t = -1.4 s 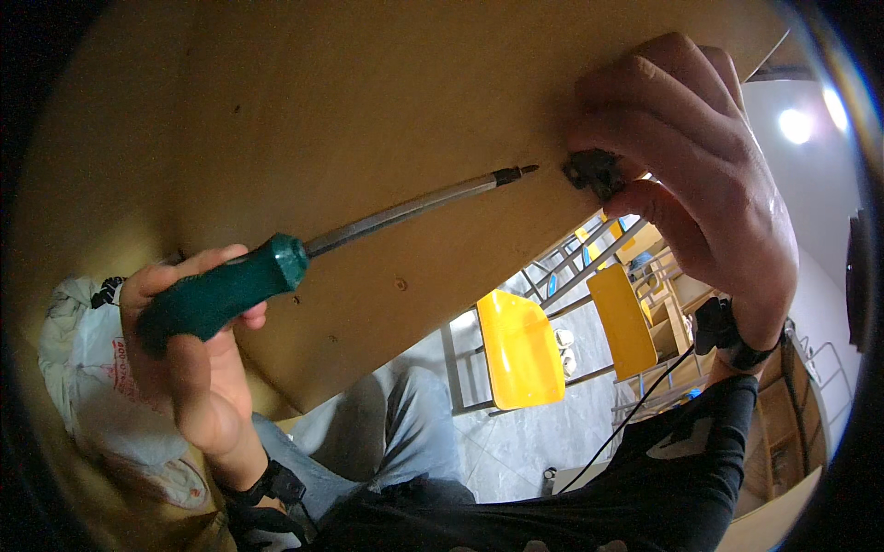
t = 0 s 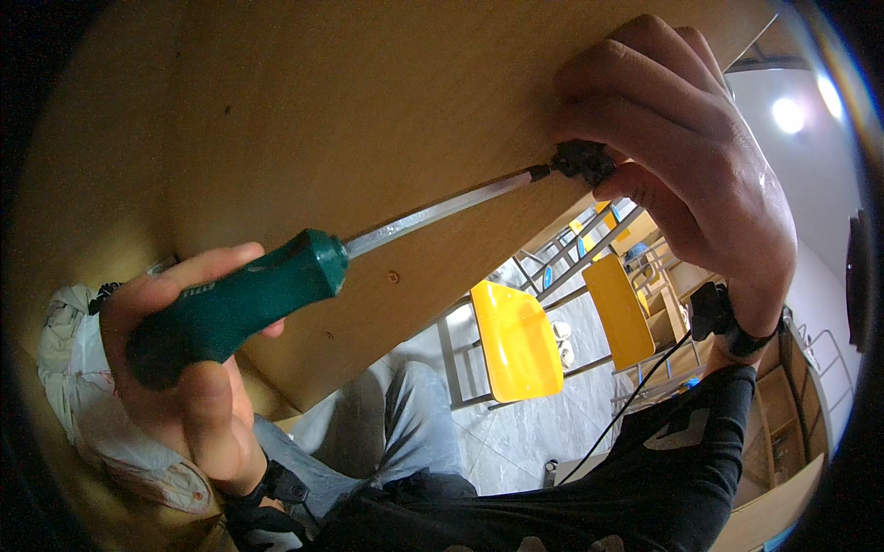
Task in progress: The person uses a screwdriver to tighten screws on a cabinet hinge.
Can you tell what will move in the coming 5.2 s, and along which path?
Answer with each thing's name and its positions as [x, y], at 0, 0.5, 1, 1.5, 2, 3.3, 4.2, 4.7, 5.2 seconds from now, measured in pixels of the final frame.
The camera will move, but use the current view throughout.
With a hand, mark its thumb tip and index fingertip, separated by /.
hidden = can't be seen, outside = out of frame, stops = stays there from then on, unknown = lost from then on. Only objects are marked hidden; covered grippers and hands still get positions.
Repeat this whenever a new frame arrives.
green-handled screwdriver: [331, 257] [411, 327] [402, 327] [363, 370] [233, 342] [559, 394] [348, 355] [470, 232] [534, 237]
left hand: [191, 421]/[167, 260] outside/[130, 482] unknown
right hand: [606, 175]/[583, 132] [525, 314]/[510, 182] [402, 323]/[463, 278] [373, 323]/[425, 276] [325, 267]/[278, 210] [433, 292]/[423, 234] [385, 302]/[318, 227] [654, 149]/[680, 97] [597, 126]/[594, 103]

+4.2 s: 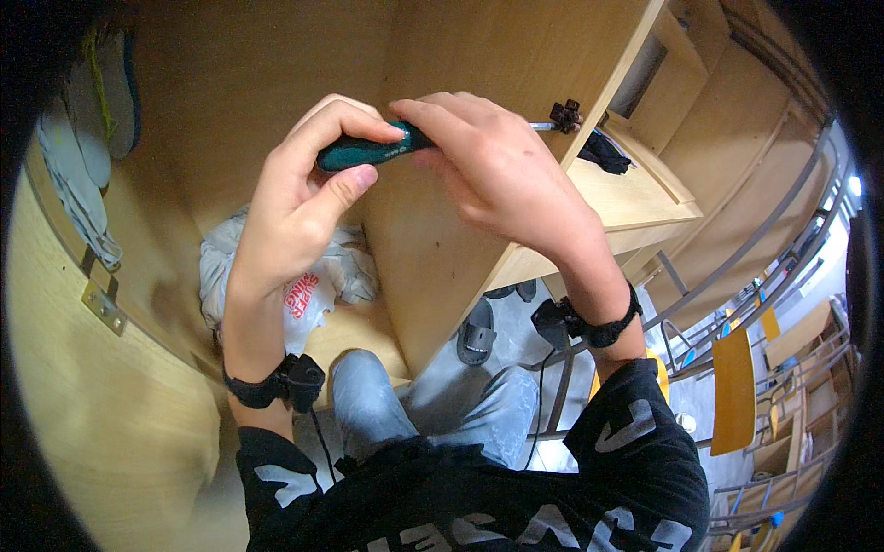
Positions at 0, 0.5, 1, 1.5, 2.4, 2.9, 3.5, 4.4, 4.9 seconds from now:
green-handled screwdriver: [412, 137] [447, 123] [451, 116] [448, 112] [449, 114] [446, 112] [451, 121] [454, 125] [442, 102]
left hand: [378, 151]/[385, 110] [394, 125]/[390, 103] [331, 92]/[381, 98] [351, 111]/[371, 87] [373, 114]/[379, 102] [364, 115]/[378, 76] [376, 127]/[387, 73] [372, 127]/[385, 103] [345, 58]/[376, 90]
right hand: [438, 155]/[413, 114] [613, 116]/[580, 72] [592, 117]/[578, 101] [597, 116]/[578, 100] [593, 132]/[579, 105] [601, 134]/[580, 106] [587, 127]/[581, 107] [600, 125]/[594, 112] [621, 123]/[612, 107]

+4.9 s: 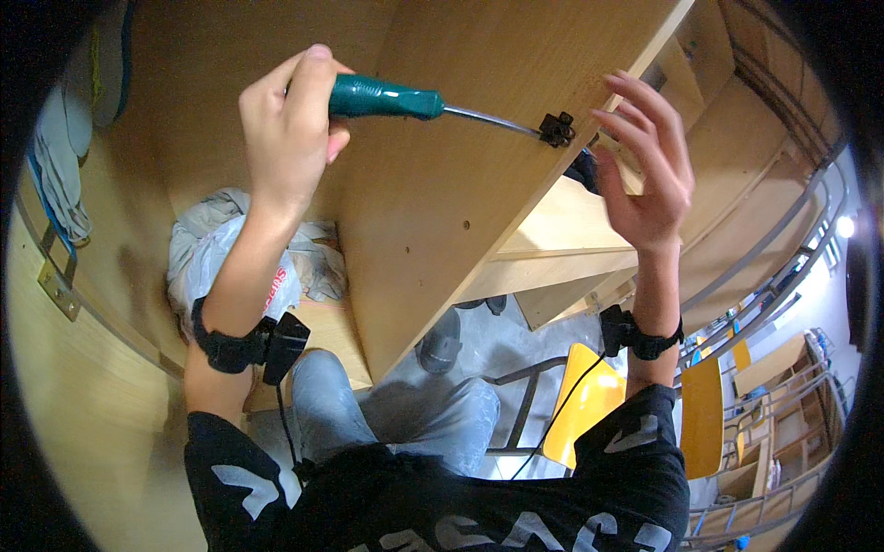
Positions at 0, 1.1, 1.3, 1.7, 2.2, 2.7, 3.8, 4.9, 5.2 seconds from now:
green-handled screwdriver: [421, 103] [434, 78] [431, 76] [452, 52] [456, 52] [406, 63] [220, 438] [582, 142] [456, 92]
left hand: [324, 47]/[353, 84] [324, 17]/[353, 49] [322, 19]/[354, 46] outside/[366, 15] outside/[387, 12] [344, 58]/[365, 40] [210, 503]/[214, 478] [627, 272]/[592, 248] [591, 358]/[569, 354]
right hand: [611, 142]/[604, 125] [692, 191]/[691, 187] [689, 196]/[689, 189] [685, 193]/[687, 187] [666, 189]/[669, 183] [578, 363]/[573, 369] unknown

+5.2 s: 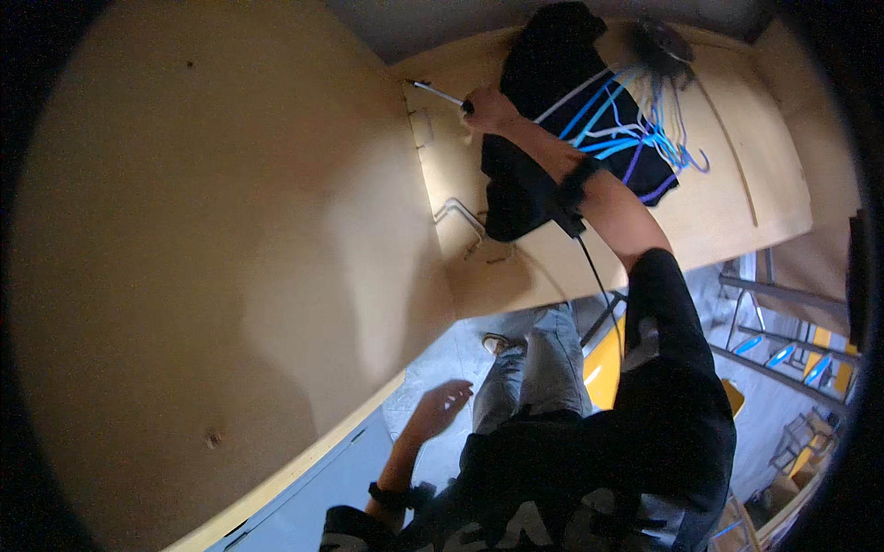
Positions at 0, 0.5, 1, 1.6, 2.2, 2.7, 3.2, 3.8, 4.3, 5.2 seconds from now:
green-handled screwdriver: [461, 103] [408, 95] [418, 85] [462, 144] [431, 115] [438, 115] [472, 122] [439, 129] [456, 120] [536, 208]
left hand: [468, 395]/[470, 385] [488, 377]/[491, 370] [500, 295]/[501, 294] [453, 178]/[460, 170] [455, 246]/[463, 241] [449, 243]/[462, 240] [459, 193]/[466, 187] [450, 243]/[462, 237] [456, 219]/[466, 212] [453, 199]/[458, 189]
right hand: [466, 116]/[470, 108] [417, 95]/[413, 86] [420, 90]/[420, 76] [459, 165]/[459, 158] [428, 119]/[440, 119] [431, 120]/[447, 126] [463, 132]/[476, 135] [431, 133]/[442, 136] [448, 125]/[460, 128] [532, 220]/[536, 225]

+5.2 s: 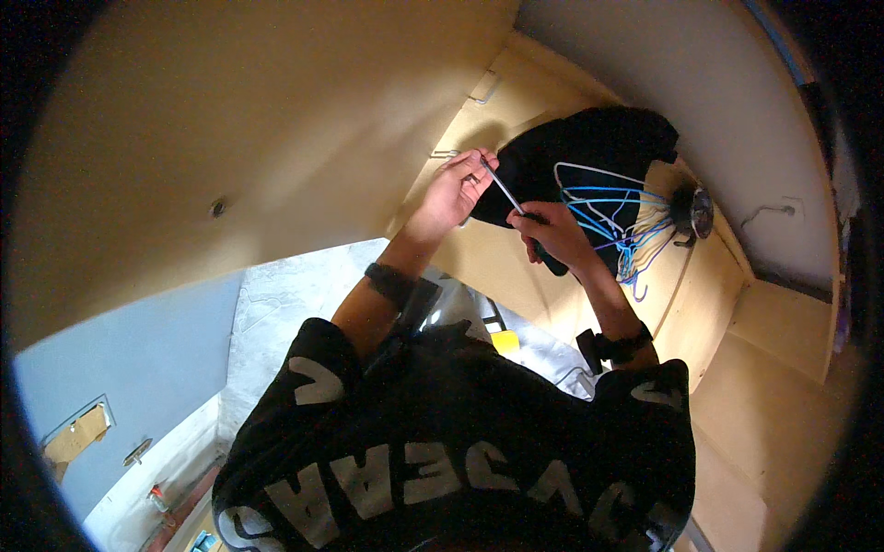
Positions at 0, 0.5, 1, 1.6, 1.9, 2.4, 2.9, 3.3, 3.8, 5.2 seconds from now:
green-handled screwdriver: [524, 215] [476, 291] [286, 339] [223, 299] [218, 291] [206, 311] [198, 308] [205, 296] [213, 291] [247, 298]
wooden wardrobe door: hidden [146, 241] [146, 241] [146, 241] [146, 241] [146, 241] [146, 241] [146, 241] [146, 241] [142, 181]
small metal catch piece: hidden [404, 259] [280, 333] [224, 317] [219, 312] [208, 314] [198, 310] [200, 306] [207, 296] hidden
left hand: [473, 156]/[483, 153] [406, 240]/[416, 230] [268, 314]/[272, 307] [217, 319]/[221, 309] [214, 320]/[220, 308] [206, 312]/[210, 305] [194, 311]/[203, 300] [195, 307]/[203, 305] [207, 299]/[211, 299] [169, 268]/[167, 262]
right hand: [515, 220]/[513, 225] [448, 299]/[457, 299] [280, 343]/[278, 335] [221, 314]/[228, 312] [216, 306]/[222, 304] [206, 314]/[208, 309] [194, 309]/[200, 306] [200, 303]/[206, 302] [204, 301]/[210, 295] [236, 304]/[242, 298]

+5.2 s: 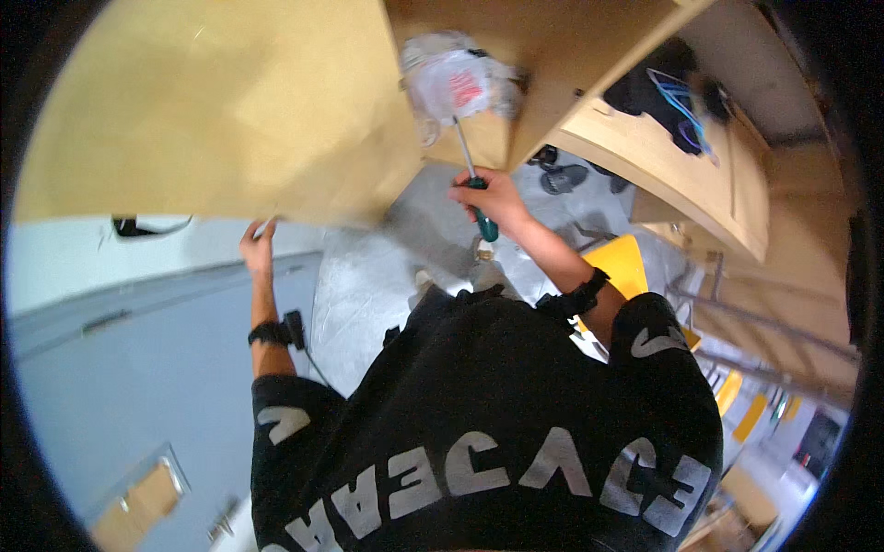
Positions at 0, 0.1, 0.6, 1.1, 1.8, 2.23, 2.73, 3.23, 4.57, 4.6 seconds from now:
green-handled screwdriver: [474, 179] [492, 183] [534, 197] [577, 200] [577, 140] [566, 127] [563, 128] [563, 123] [562, 134] [563, 134]
wooden wardrobe door: [228, 117] [234, 104] [225, 108] [282, 86] [394, 18] [400, 10] [401, 32] [421, 39] [479, 73] [479, 74]
small metal catch piece: hidden hidden [509, 188] [560, 192] [558, 136] [547, 126] hidden hidden hidden hidden
left hand: [275, 219]/[268, 216] [275, 219]/[269, 218] [334, 230]/[326, 224] [469, 219]/[457, 209] [547, 138]/[526, 145] [551, 133]/[532, 141] [550, 135]/[536, 140] [554, 128]/[543, 126] stops
right hand: [457, 191]/[459, 186] [471, 192]/[473, 188] [516, 196]/[516, 189] [562, 199]/[560, 194] [566, 138]/[563, 132] [553, 123]/[553, 118] [550, 117]/[552, 116] [554, 114]/[556, 112] [552, 121]/[554, 123] [552, 121]/[553, 123]

